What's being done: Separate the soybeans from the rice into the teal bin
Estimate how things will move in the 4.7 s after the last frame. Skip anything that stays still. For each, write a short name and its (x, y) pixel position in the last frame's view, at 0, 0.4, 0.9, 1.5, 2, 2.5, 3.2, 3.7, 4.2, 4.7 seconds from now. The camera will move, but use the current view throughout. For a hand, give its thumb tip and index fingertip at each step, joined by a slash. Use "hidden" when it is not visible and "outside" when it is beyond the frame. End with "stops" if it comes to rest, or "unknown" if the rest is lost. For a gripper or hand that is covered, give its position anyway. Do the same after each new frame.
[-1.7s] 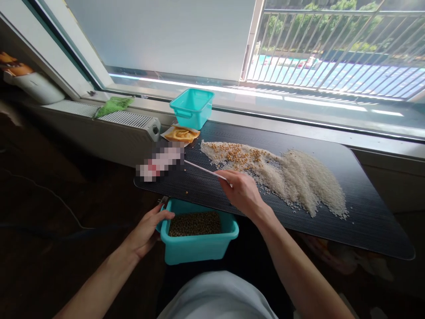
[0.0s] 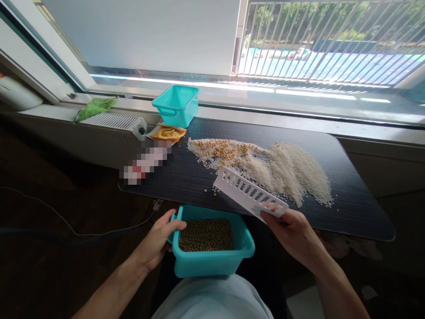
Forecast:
teal plastic bin with soybeans: (212, 241) (209, 241) (198, 239) (217, 243) (218, 243) (218, 243) (219, 242) (217, 241) (210, 238) (190, 233)
white slotted plastic scraper: (250, 194) (234, 202) (232, 199) (269, 174) (259, 178) (266, 188) (263, 192) (253, 190) (251, 195) (210, 196)
left hand: (189, 222)/(184, 215) (186, 222)/(183, 214) (176, 222)/(174, 209) (195, 222)/(190, 215) (195, 222)/(190, 216) (196, 221)/(189, 217) (196, 221)/(191, 215) (193, 220)/(187, 217) (187, 219)/(179, 216) (167, 216)/(166, 210)
right hand: (262, 211)/(256, 215) (248, 215)/(240, 219) (246, 217)/(236, 219) (277, 192)/(270, 192) (270, 195)/(266, 200) (277, 203)/(269, 202) (275, 206)/(266, 206) (268, 204)/(258, 203) (264, 208)/(255, 207) (225, 208)/(214, 211)

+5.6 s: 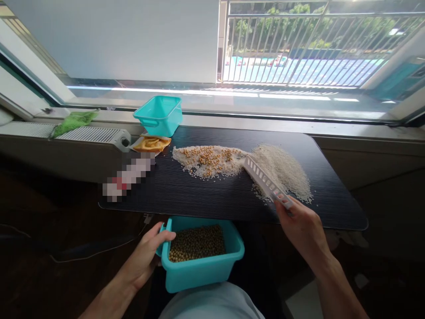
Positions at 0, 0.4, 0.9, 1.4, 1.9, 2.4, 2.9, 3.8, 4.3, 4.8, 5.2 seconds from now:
teal plastic bin with soybeans: (201, 253) (207, 253) (206, 252) (204, 251) (203, 249) (201, 249) (198, 247) (175, 242) (175, 246) (204, 251) (211, 253)
white slotted plastic scraper: (268, 183) (244, 177) (234, 182) (238, 185) (238, 187) (236, 188) (237, 191) (185, 211) (193, 201) (260, 183) (248, 177)
left hand: (178, 231)/(174, 223) (183, 231)/(179, 226) (182, 232)/(178, 226) (179, 231)/(174, 227) (178, 230)/(173, 227) (176, 230)/(171, 227) (173, 231)/(167, 229) (149, 228)/(147, 224) (150, 232)/(150, 221) (182, 228)/(177, 223) (187, 229)/(182, 224)
right hand: (278, 200)/(270, 194) (257, 192)/(251, 199) (248, 193)/(240, 194) (250, 195)/(243, 195) (250, 199)/(243, 199) (249, 201)/(242, 200) (248, 205)/(241, 205) (200, 209)/(192, 216) (215, 212)/(203, 208) (273, 202)/(263, 193) (260, 191)/(250, 189)

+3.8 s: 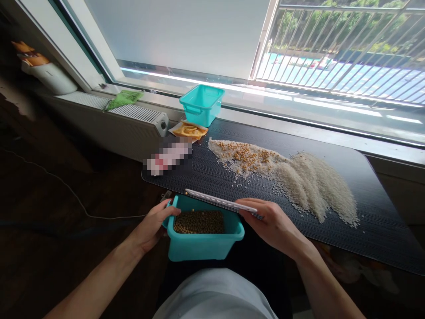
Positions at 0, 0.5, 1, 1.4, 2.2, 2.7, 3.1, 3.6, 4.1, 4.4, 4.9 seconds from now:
teal plastic bin with soybeans: (204, 229) (203, 233) (229, 245) (236, 248) (234, 246) (220, 238) (217, 234) (216, 232) (216, 232) (215, 231) (208, 227)
white slotted plastic scraper: (222, 202) (229, 195) (300, 193) (288, 184) (270, 187) (272, 190) (272, 194) (266, 200) (267, 202) (265, 204) (223, 192)
left hand: (184, 210)/(180, 205) (184, 213)/(181, 203) (212, 217)/(205, 212) (216, 219)/(209, 214) (214, 219)/(207, 214) (202, 213)/(194, 209) (197, 210)/(189, 208) (196, 209)/(189, 207) (196, 209)/(186, 207) (194, 209)/(186, 206) (186, 207)/(181, 203)
right hand: (238, 205)/(228, 209) (250, 210)/(237, 204) (314, 216)/(301, 204) (301, 201)/(288, 196) (285, 203)/(275, 202) (286, 205)/(277, 206) (285, 208)/(275, 209) (280, 216)/(270, 215) (281, 219)/(269, 216) (275, 220)/(266, 221) (241, 204)/(232, 209)

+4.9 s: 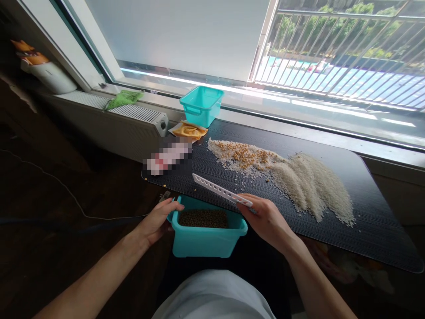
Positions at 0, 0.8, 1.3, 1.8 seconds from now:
teal plastic bin with soybeans: (208, 227) (155, 204) (165, 224) (237, 251)
white slotted plastic scraper: (222, 191) (160, 177) (225, 202) (302, 204)
left hand: (186, 207)/(181, 203) (132, 194)/(130, 191) (147, 209)/(146, 199) (217, 224)/(211, 218)
right hand: (241, 204)/(231, 208) (179, 187)/(172, 192) (240, 216)/(228, 209) (319, 224)/(307, 216)

